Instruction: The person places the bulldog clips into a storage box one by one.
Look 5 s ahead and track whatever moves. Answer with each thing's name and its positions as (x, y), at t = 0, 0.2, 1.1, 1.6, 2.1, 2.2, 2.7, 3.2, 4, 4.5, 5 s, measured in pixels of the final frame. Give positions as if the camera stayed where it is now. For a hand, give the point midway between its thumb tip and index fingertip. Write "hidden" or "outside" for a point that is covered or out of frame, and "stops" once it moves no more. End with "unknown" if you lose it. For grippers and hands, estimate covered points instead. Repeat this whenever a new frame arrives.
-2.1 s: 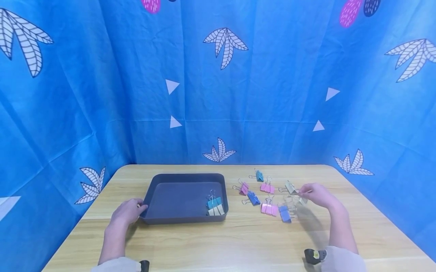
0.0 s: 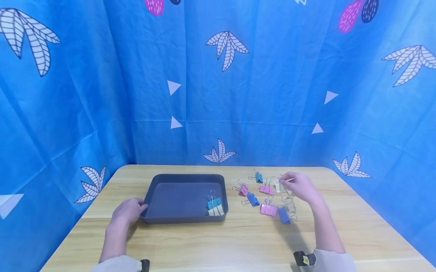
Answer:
pale yellow bulldog clip: (277, 187) (271, 185) (248, 183) (233, 181) (222, 183) (221, 183) (216, 183) (215, 193) stops
right hand: (278, 182) (272, 181) (249, 178) (234, 176) (222, 177) (221, 178) (215, 178) (213, 187) (214, 190) (218, 186) (233, 176)

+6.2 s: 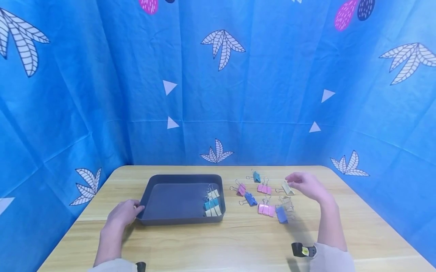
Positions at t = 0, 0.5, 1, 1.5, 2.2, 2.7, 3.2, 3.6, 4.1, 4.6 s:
pale yellow bulldog clip: (287, 206) (287, 206) (291, 206) (295, 208) (295, 209) (295, 208) (294, 207) (294, 203) (293, 198) (291, 196)
right hand: (285, 182) (282, 200) (291, 199) (300, 207) (296, 206) (295, 206) (296, 205) (296, 201) (294, 196) (292, 193)

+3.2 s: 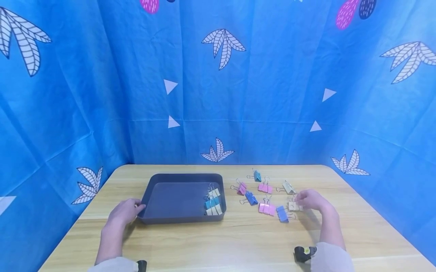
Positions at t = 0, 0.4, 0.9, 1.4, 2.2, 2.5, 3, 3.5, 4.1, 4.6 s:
pale yellow bulldog clip: (295, 206) (295, 202) (294, 197) (291, 195) (282, 190) (277, 190) (263, 189) (252, 187) (242, 183) (236, 182)
right hand: (296, 204) (297, 200) (295, 195) (292, 192) (283, 187) (278, 186) (264, 185) (254, 183) (244, 180) (238, 179)

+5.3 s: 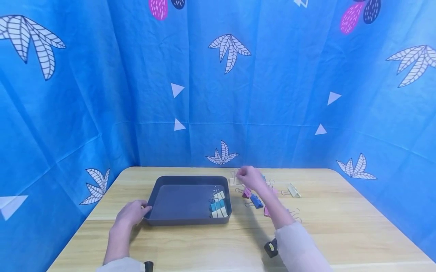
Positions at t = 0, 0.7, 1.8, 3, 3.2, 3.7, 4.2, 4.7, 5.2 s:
pale yellow bulldog clip: (233, 181) (224, 181) (217, 190) stops
right hand: (234, 178) (224, 178) (216, 187) (216, 182) (219, 181) (234, 177) (252, 171) (282, 182) (301, 213)

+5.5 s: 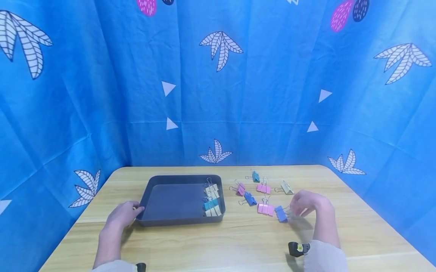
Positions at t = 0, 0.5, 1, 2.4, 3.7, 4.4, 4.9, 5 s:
large blue bulldog clip: (281, 214) (290, 214) (291, 213) (291, 202) (283, 193) (278, 191) (270, 189) (267, 188)
right hand: (291, 211) (291, 208) (291, 210) (289, 199) (281, 190) (276, 186) (268, 185) (265, 184)

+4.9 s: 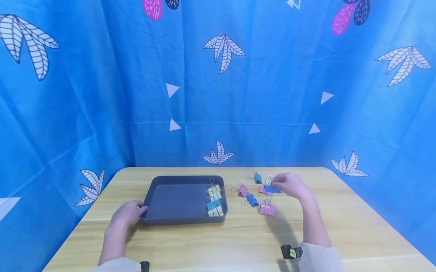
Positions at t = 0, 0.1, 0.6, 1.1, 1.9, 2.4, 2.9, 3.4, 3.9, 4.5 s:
large blue bulldog clip: (272, 189) (269, 188) (256, 188) (245, 188) (230, 188) (222, 189) (213, 192) (201, 198) (193, 208) (192, 213)
right hand: (270, 185) (267, 185) (254, 185) (243, 185) (228, 184) (219, 185) (210, 189) (200, 195) (192, 204) (193, 210)

